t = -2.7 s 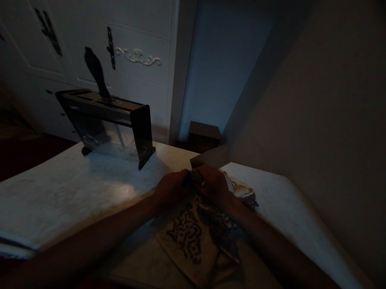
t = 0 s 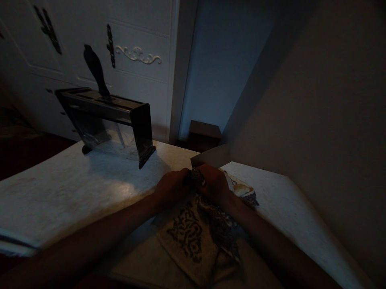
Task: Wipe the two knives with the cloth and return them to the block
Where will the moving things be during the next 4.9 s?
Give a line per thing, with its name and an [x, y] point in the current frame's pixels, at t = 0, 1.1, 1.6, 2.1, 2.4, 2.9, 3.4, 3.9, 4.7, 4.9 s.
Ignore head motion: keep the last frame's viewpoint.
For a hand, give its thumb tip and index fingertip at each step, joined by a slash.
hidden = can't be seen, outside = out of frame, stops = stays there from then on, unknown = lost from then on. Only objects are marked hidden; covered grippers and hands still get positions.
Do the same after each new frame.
patterned cloth: [208, 222] [208, 222] [215, 211] [227, 196] stops
right hand: [197, 178]/[195, 175] [197, 177]/[196, 174] [209, 169]/[210, 164] [227, 158]/[229, 158] [230, 157]/[232, 158] stops

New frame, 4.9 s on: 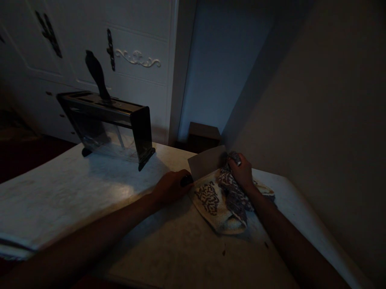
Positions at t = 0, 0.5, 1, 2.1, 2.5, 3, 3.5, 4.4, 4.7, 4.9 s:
cleaver with black handle: [200, 165] [203, 170] [201, 168] [199, 166] [198, 175] [201, 174] [202, 168] stops
patterned cloth: [227, 197] [228, 195] [227, 196] [217, 214] [217, 219] [222, 205] [222, 204] [222, 207] [225, 225] [230, 230]
left hand: [192, 185]/[191, 179] [192, 188]/[191, 182] [192, 186]/[190, 181] [192, 185]/[185, 187] [190, 197]/[188, 191] [189, 196]/[188, 190] [190, 194]/[187, 187] [193, 194]/[188, 187] stops
right hand: [230, 158]/[231, 160] [246, 153]/[244, 155] [232, 157]/[231, 158] [210, 168]/[211, 161] [208, 171]/[204, 163] [231, 155]/[229, 155] [232, 156]/[229, 156] [234, 157]/[231, 156] [231, 158]/[225, 157] [224, 164]/[219, 163]

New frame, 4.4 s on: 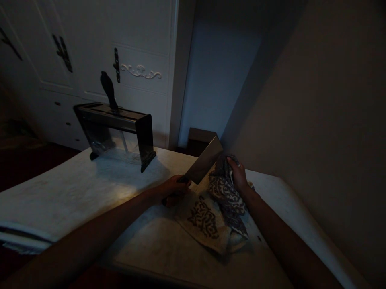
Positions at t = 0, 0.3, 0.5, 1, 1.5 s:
patterned cloth: [219, 206] [221, 222] [225, 225] stops
right hand: [228, 158]/[226, 158] [225, 159]/[220, 158] [219, 164]/[215, 164] [215, 170]/[213, 168] [211, 171]/[209, 168]

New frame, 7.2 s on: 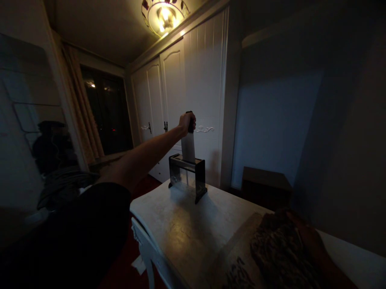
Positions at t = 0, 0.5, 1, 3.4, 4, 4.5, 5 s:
cleaver with black handle: [188, 143] [190, 153] [193, 159] [195, 163] stops
patterned cloth: hidden [271, 259] [270, 263] hidden [270, 265] [266, 271] [269, 275]
honing steel with black handle: hidden hidden hidden [182, 140] [179, 111] [239, 156] [267, 195]
left hand: [195, 118]/[193, 117] [197, 133]/[196, 132] [198, 143]/[196, 141] [183, 127]/[179, 131] [175, 86]/[172, 95] [221, 134]/[221, 139] [245, 194]/[245, 192]

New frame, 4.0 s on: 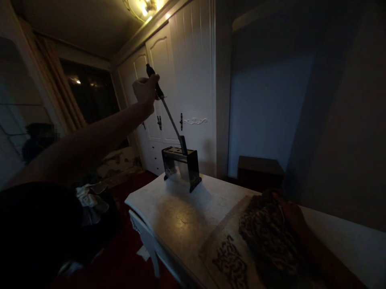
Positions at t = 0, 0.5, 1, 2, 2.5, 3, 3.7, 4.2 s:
patterned cloth: [258, 241] [253, 247] [256, 249] [250, 257] [248, 257] [253, 262] [263, 269] [274, 270]
honing steel with black handle: [164, 102] [225, 144] [253, 179] [260, 195] [270, 205] [271, 207] [274, 208] [277, 213]
left hand: [157, 76]/[154, 85] [207, 123]/[207, 128] [233, 180]/[234, 178] [243, 201]/[241, 197] [249, 217]/[250, 213] [255, 218]/[259, 216] [257, 219]/[257, 215] [253, 219]/[254, 219]
right hand: [272, 194]/[273, 199] [272, 193]/[271, 195] [276, 189]/[273, 194] [289, 188]/[268, 186] [272, 187]/[274, 197] [277, 188]/[284, 202] [298, 189]/[300, 197] [318, 191]/[326, 206]

